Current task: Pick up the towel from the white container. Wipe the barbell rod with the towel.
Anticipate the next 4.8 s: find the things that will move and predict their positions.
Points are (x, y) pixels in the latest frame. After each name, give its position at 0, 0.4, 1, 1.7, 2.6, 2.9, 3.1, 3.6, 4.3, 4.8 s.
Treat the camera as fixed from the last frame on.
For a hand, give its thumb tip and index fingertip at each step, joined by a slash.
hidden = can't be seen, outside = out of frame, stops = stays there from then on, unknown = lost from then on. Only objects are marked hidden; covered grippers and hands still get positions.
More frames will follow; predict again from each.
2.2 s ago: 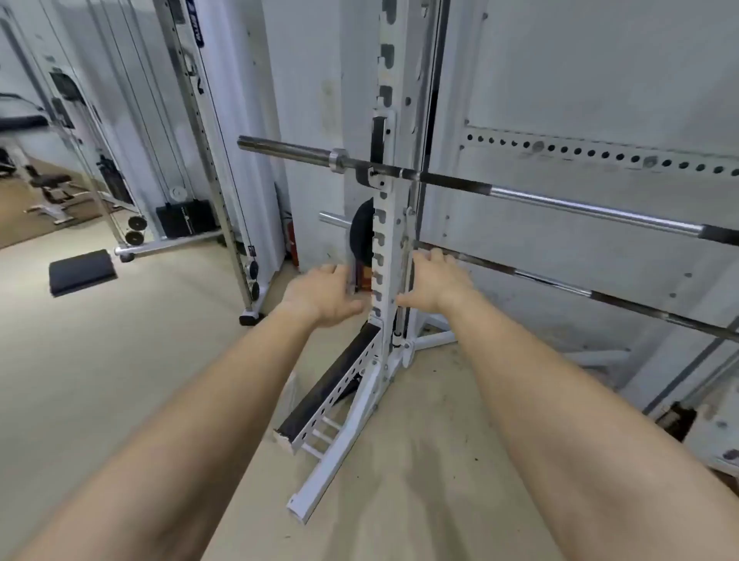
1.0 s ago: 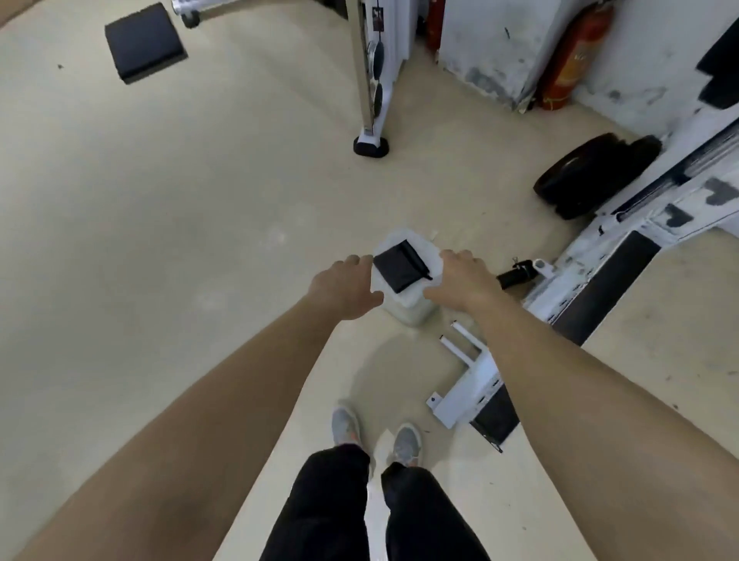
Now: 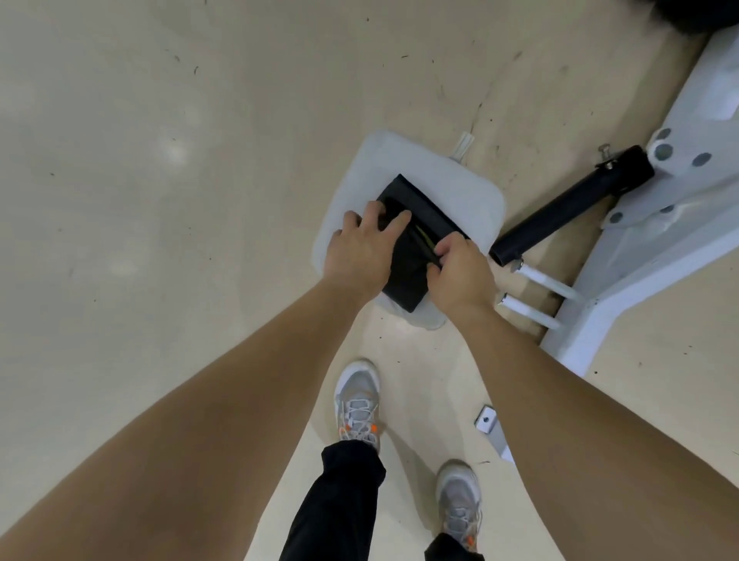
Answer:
gray and green towel: (413, 243) (406, 215) hidden hidden hidden hidden hidden hidden hidden hidden
left hand: (382, 259)/(401, 207) (384, 282)/(406, 237) unknown
right hand: (434, 263)/(437, 250) (415, 287)/(418, 281) unknown

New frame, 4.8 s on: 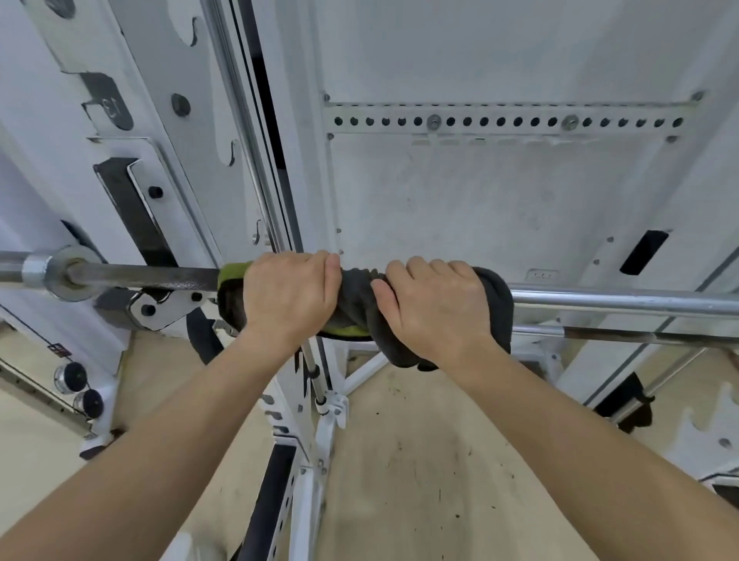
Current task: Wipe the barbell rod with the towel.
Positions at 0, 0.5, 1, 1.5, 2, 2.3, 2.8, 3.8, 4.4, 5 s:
gray and green towel: (364, 303) (336, 318) (273, 313) (304, 292) (342, 294) (437, 296) (326, 291) (736, 311) (598, 305) outside
left hand: (326, 251)/(311, 285) (330, 253)/(302, 287) (250, 258)/(239, 279) (266, 289)/(251, 274) (330, 293)/(307, 283) (411, 293)/(386, 284) (297, 288)/(275, 281) (710, 305)/(683, 298) (553, 302)/(550, 299) outside
right hand: (385, 272)/(410, 282) (344, 261)/(375, 284) (265, 281)/(301, 282) (349, 281)/(357, 278) (376, 288)/(381, 280) (474, 296)/(496, 296) (346, 290)/(351, 279) outside (605, 315)/(632, 302) outside

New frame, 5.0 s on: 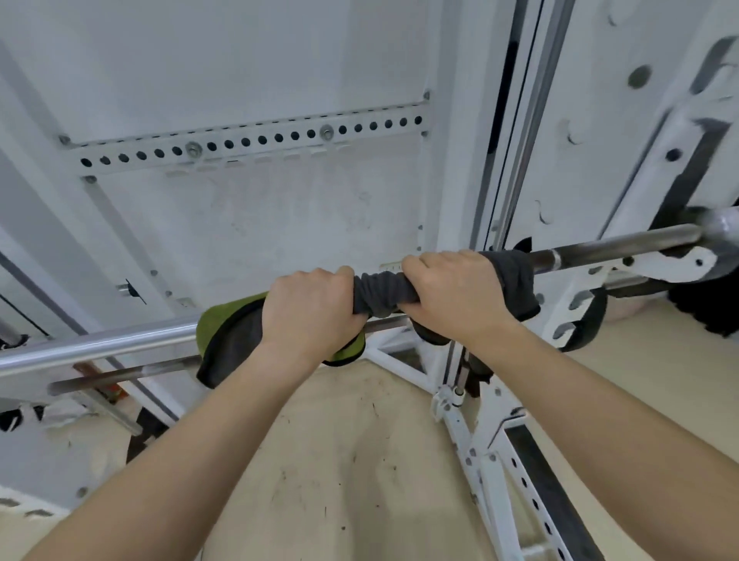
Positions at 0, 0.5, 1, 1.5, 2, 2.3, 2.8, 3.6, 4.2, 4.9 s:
gray and green towel: (375, 296) (539, 266) (515, 272) (417, 290) (579, 270) (595, 286) (648, 275) (621, 270) (370, 309) outside
left hand: (366, 300)/(333, 298) (522, 262)/(507, 261) (476, 271)/(460, 267) (391, 293)/(368, 288) (579, 257)/(562, 252) (610, 250)/(606, 247) (656, 234)/(667, 231) (620, 243)/(612, 228) (334, 293)/(335, 280) outside
right hand: (403, 291)/(424, 285) (572, 261)/(595, 251) (534, 268)/(547, 257) (421, 297)/(433, 284) (600, 258)/(605, 245) (638, 259)/(630, 232) (690, 247)/(700, 239) (655, 261)/(655, 225) (383, 308)/(385, 273) outside

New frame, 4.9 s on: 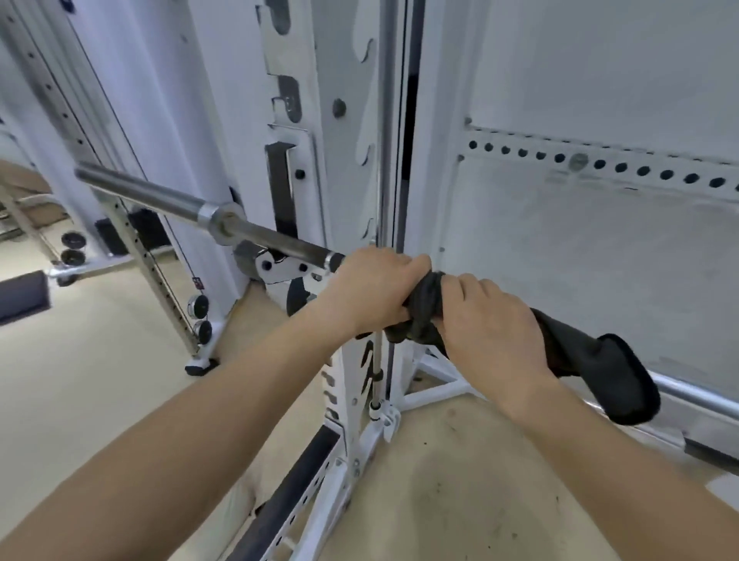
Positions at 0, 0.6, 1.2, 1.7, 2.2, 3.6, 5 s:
gray and green towel: (436, 310) (256, 223) (227, 216) (226, 227) (243, 234) (267, 210) hidden
left hand: (419, 301)/(412, 279) (236, 198)/(247, 190) (225, 236)/(202, 204) (205, 219)/(257, 214) (222, 231)/(239, 240) (247, 191)/(254, 224) unknown
right hand: (461, 327)/(460, 303) (262, 209)/(261, 200) (224, 178)/(216, 166) (213, 232)/(233, 217) (232, 205)/(234, 213) (294, 183)/(275, 195) unknown

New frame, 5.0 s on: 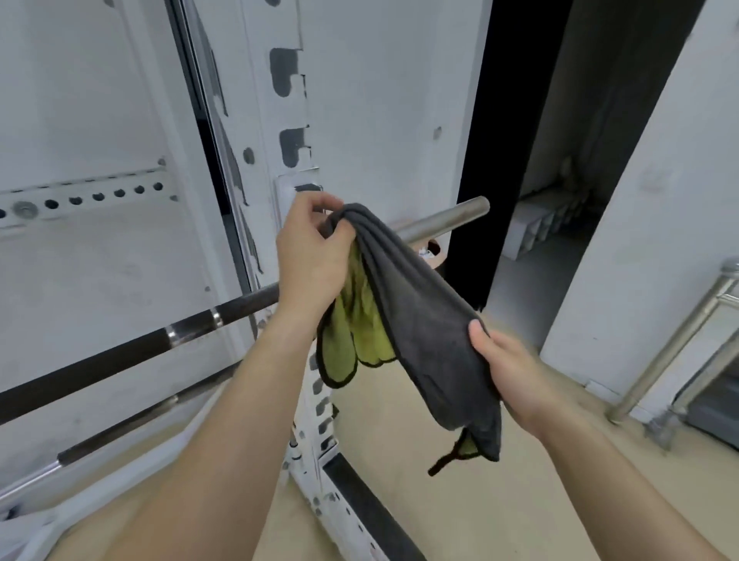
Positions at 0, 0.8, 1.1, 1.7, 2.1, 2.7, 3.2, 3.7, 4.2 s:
gray and green towel: (404, 318) (455, 256) (523, 272) (497, 281) (422, 208) (406, 246) (452, 231) (418, 250) (453, 230)
left hand: (347, 212)/(344, 203) (433, 205)/(412, 230) (526, 191)/(495, 220) (483, 229)/(486, 218) (376, 179)/(367, 163) (380, 222)/(371, 246) (432, 200)/(427, 222) (384, 217)/(379, 241) (432, 198)/(424, 220)
right hand: (470, 320)/(444, 338) (500, 234)/(491, 245) (536, 259)/(511, 238) (499, 247)/(497, 267) (440, 167)/(433, 140) (410, 225)/(410, 229) (451, 204)/(448, 216) (406, 215)/(413, 232) (453, 199)/(449, 214)

